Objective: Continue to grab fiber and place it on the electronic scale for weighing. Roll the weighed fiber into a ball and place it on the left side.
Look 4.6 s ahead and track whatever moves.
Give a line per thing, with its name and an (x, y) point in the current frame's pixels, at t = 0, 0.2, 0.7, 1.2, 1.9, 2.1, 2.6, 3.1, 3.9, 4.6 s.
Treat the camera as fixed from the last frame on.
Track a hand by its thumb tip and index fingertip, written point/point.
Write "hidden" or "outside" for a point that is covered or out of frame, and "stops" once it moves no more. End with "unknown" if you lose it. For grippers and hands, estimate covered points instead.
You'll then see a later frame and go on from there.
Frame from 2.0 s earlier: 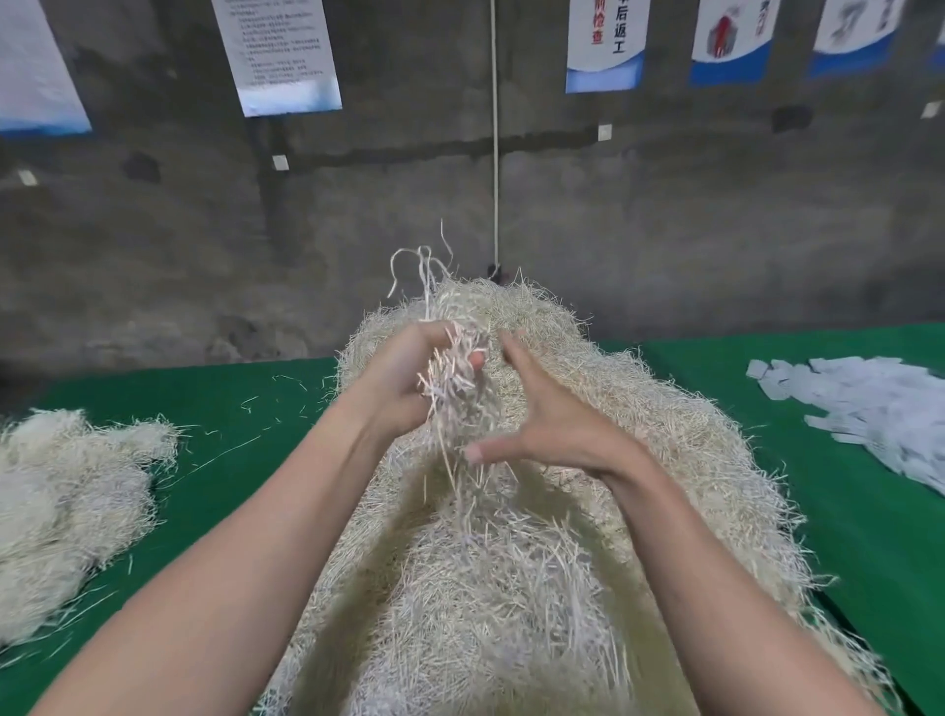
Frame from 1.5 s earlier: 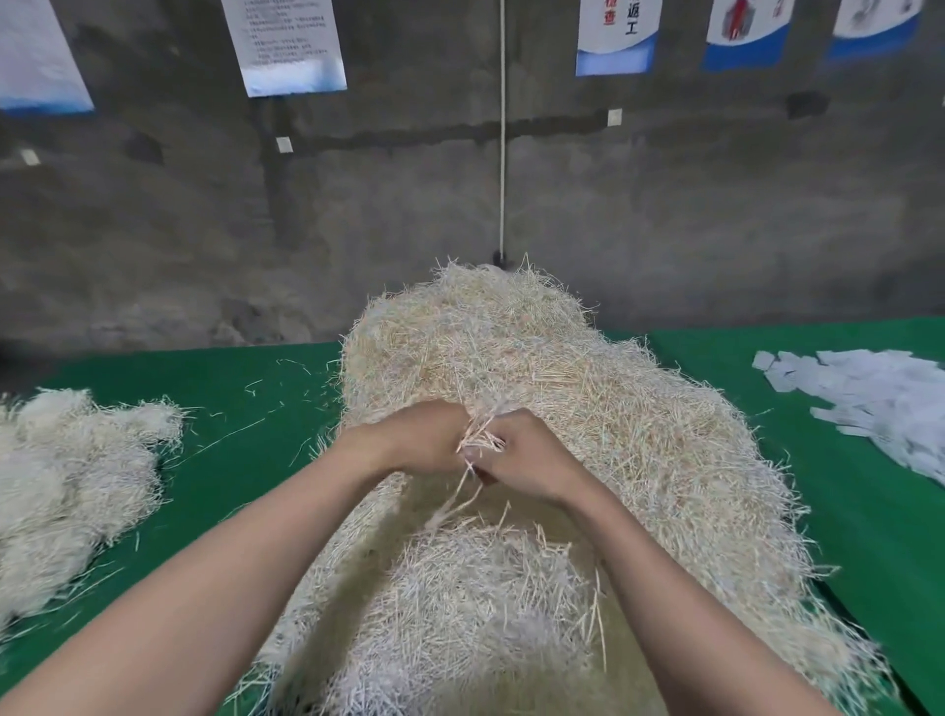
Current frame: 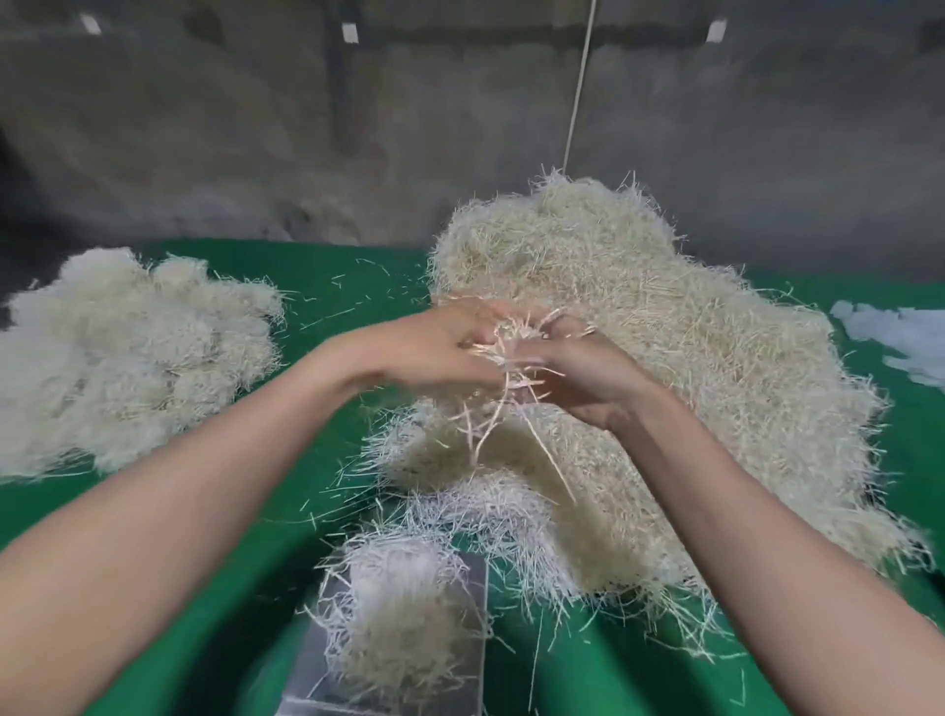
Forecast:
tuft of pale fiber strands: (509, 366) (447, 406) (412, 497) (392, 576) hidden hidden hidden hidden hidden hidden
left hand: (509, 387)/(521, 384) (448, 393)/(436, 363) (378, 503)/(397, 451) (371, 569)/(386, 547) (328, 598)/(365, 505) (278, 628)/(350, 514) (266, 414)/(293, 419) (283, 426)/(312, 442) (387, 403)/(400, 412) (632, 436)/(614, 379)
right hand: (492, 353)/(484, 329) (468, 398)/(475, 382) (464, 507)/(462, 508) (420, 604)/(425, 547) (430, 554)/(430, 530) (440, 522)/(430, 514) (445, 491)/(421, 495) (444, 495)/(422, 501) (591, 475)/(596, 421) (665, 422)/(645, 422)

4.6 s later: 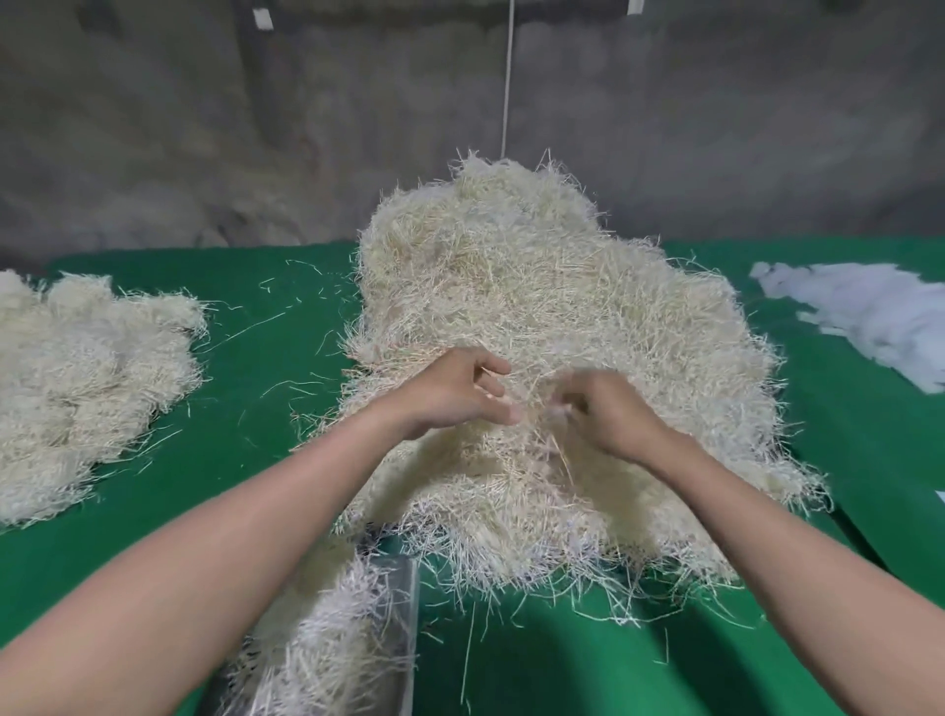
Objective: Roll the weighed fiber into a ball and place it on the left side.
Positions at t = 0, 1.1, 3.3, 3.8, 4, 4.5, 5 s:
clump of pale fiber: (317, 642) (317, 642) (317, 547) (284, 497) (295, 470) (358, 397) (351, 449)
tuft of pale fiber strands: (529, 410) (317, 273) hidden hidden hidden hidden hidden
left hand: (523, 422)/(512, 366) (308, 257)/(322, 254) (260, 511)/(293, 517) unknown
right hand: (565, 404)/(547, 406) (581, 377)/(587, 357) (322, 561)/(308, 494) (208, 420)/(262, 322) (260, 419)/(281, 382) (395, 327)/(407, 331) (316, 344)/(335, 295)

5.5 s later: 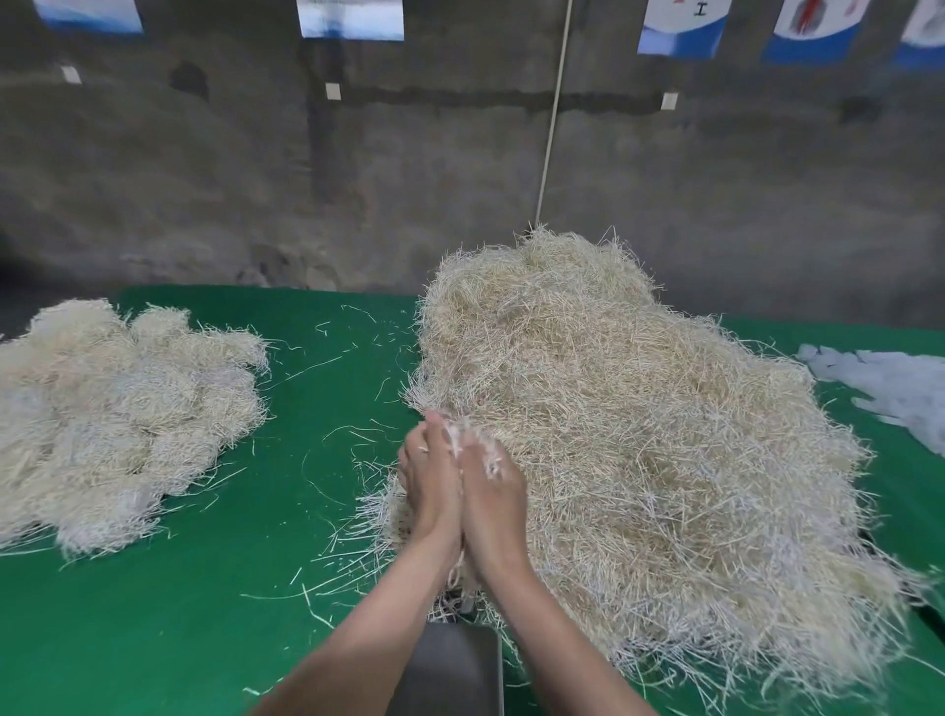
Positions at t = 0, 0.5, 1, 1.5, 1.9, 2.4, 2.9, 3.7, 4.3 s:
clump of pale fiber: (461, 480) (465, 505) (521, 524) (505, 533) (479, 491) (473, 514) (464, 516) (471, 534) (477, 547)
left hand: (437, 408)/(451, 423) (476, 455)/(474, 466) (495, 455)/(515, 465) (474, 437)/(488, 486) (443, 441)/(482, 464) (448, 469)/(471, 483) (434, 436)/(439, 453) unknown
right hand: (457, 434)/(474, 427) (457, 505)/(460, 504) (520, 459)/(524, 511) (513, 435)/(517, 422) (514, 435)/(497, 445) (484, 471)/(466, 471) (502, 468)/(513, 443) unknown

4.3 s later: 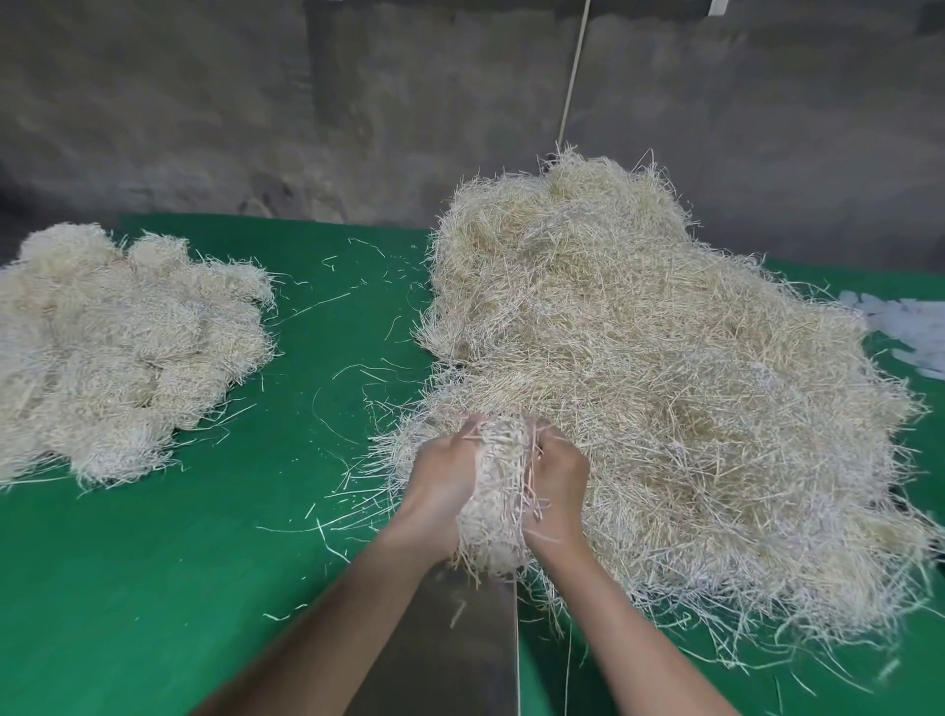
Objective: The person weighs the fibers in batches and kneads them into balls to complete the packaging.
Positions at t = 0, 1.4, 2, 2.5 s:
clump of pale fiber: (498, 495) (499, 498) (489, 477) (462, 484)
left hand: (473, 419)/(487, 425) (482, 431)/(488, 462) (438, 426)/(445, 405) (441, 443)/(431, 432)
right hand: (528, 426)/(528, 432) (517, 463)/(497, 436) (530, 416)/(531, 422) (460, 467)/(475, 420)

